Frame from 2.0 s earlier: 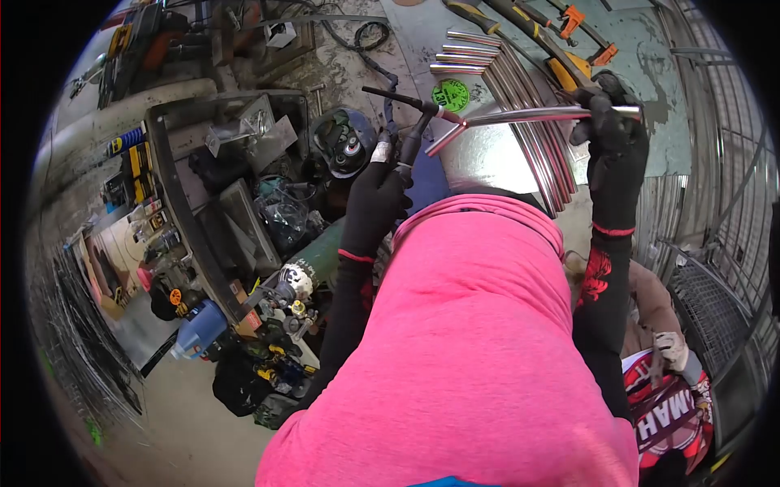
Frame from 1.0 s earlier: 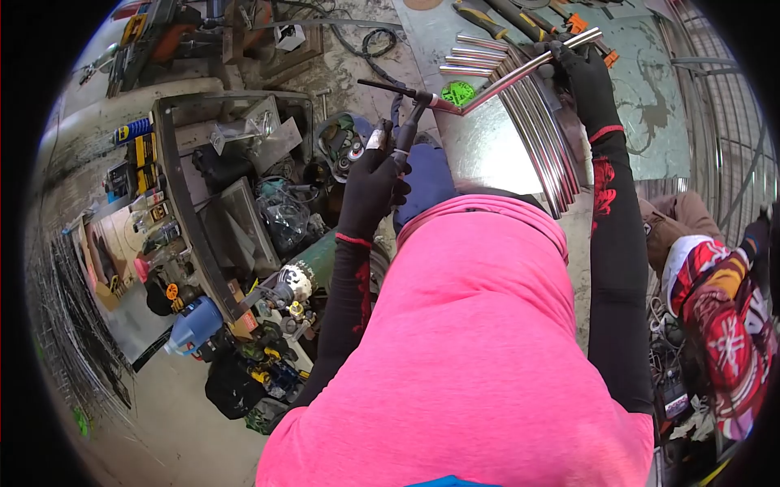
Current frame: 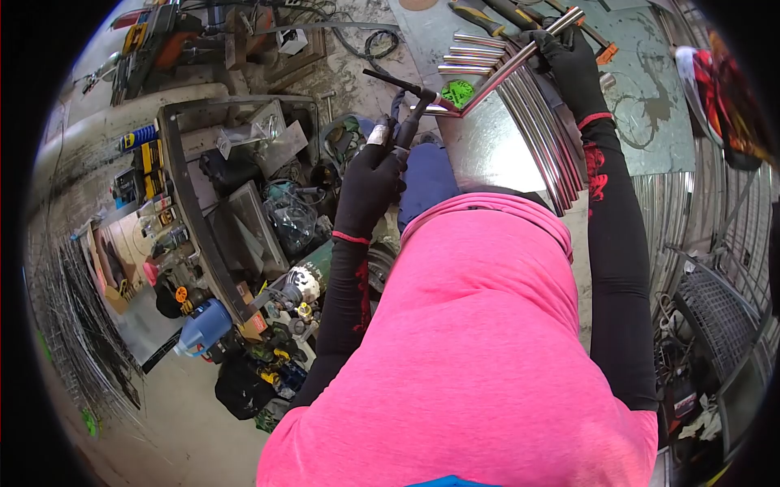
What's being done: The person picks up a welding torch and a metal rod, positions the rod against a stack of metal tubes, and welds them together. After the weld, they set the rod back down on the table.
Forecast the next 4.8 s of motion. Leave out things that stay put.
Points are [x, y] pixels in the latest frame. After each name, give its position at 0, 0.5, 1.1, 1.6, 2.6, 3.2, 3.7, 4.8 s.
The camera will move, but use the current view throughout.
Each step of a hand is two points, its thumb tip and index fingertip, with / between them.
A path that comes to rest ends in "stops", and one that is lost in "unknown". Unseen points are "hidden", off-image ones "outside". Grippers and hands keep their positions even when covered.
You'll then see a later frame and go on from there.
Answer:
black TIG welding torch with pink nozzle: [414, 117] [413, 118] [385, 124] [376, 129] [366, 151] [353, 170] [347, 176] [377, 137]
angled stainless steel tube: [507, 68] [507, 67] [520, 95] [504, 142] [485, 147] [478, 153] [491, 162] [480, 175]
left hand: [401, 152]/[400, 142] [400, 151]/[400, 144] [379, 168]/[383, 163] [374, 169]/[379, 168] [362, 195]/[364, 182] [351, 210]/[352, 203] [347, 215]/[351, 212] [370, 179]/[383, 165]
right hand: [540, 32]/[537, 31] [538, 32]/[536, 30] [583, 93]/[572, 68] [582, 187]/[575, 175] [499, 166]/[501, 147] [486, 164]/[486, 145] [483, 162]/[489, 152] [477, 148]/[473, 150]

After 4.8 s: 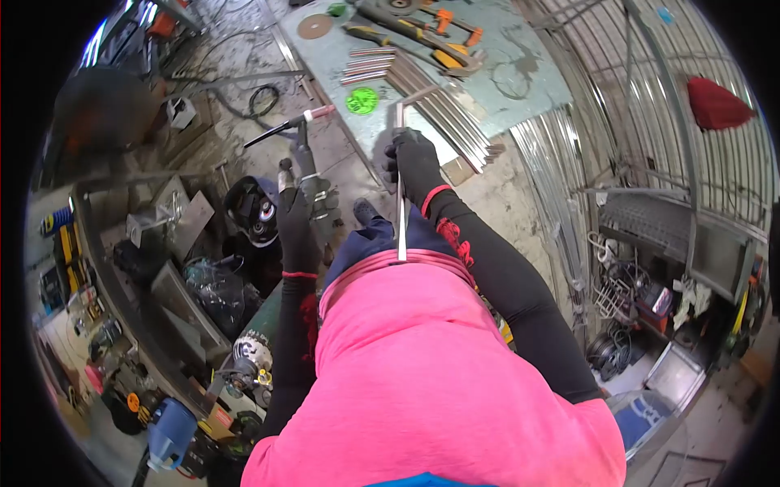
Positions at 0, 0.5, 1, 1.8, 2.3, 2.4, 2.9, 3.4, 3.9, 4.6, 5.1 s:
black TIG welding torch with pink nozzle: [302, 144] [311, 150] [309, 124] [318, 136] stops
angled stainless steel tube: [400, 158] [354, 176] [345, 158] [351, 160] [354, 165] [355, 166] [357, 169] [355, 165] [352, 162] stops
left hand: [303, 186]/[311, 172] [302, 199]/[302, 187] [311, 155]/[314, 164] [327, 156]/[326, 162] stops
right hand: [392, 134]/[387, 140] [361, 153]/[351, 166] [338, 139]/[332, 154] [355, 179]/[356, 174] [360, 183]/[355, 176] [361, 184]/[357, 176] [353, 191]/[349, 188] [357, 187]/[354, 176] [354, 180]/[345, 171] [357, 185]/[350, 169] [345, 171]/[349, 172]

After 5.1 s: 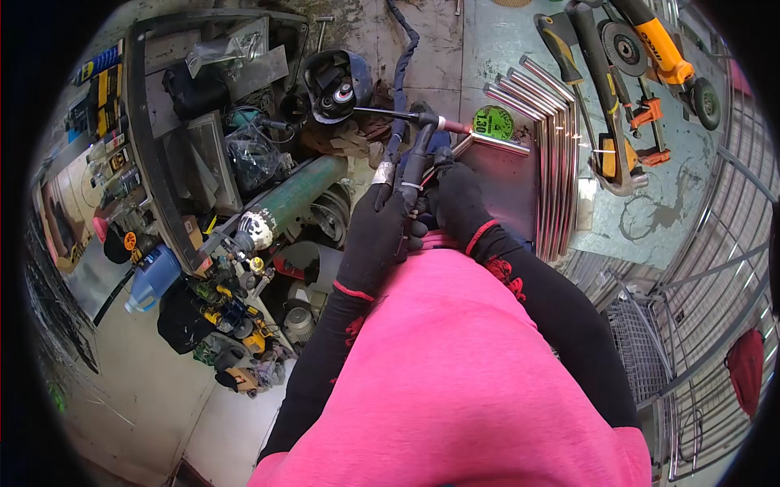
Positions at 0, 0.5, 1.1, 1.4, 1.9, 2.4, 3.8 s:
right hand: [427, 176]/[431, 173] [430, 189]/[435, 173] [427, 189]/[432, 173] [427, 182]/[433, 168] [430, 184]/[434, 170] [422, 169]/[425, 169] [425, 196]/[433, 167]

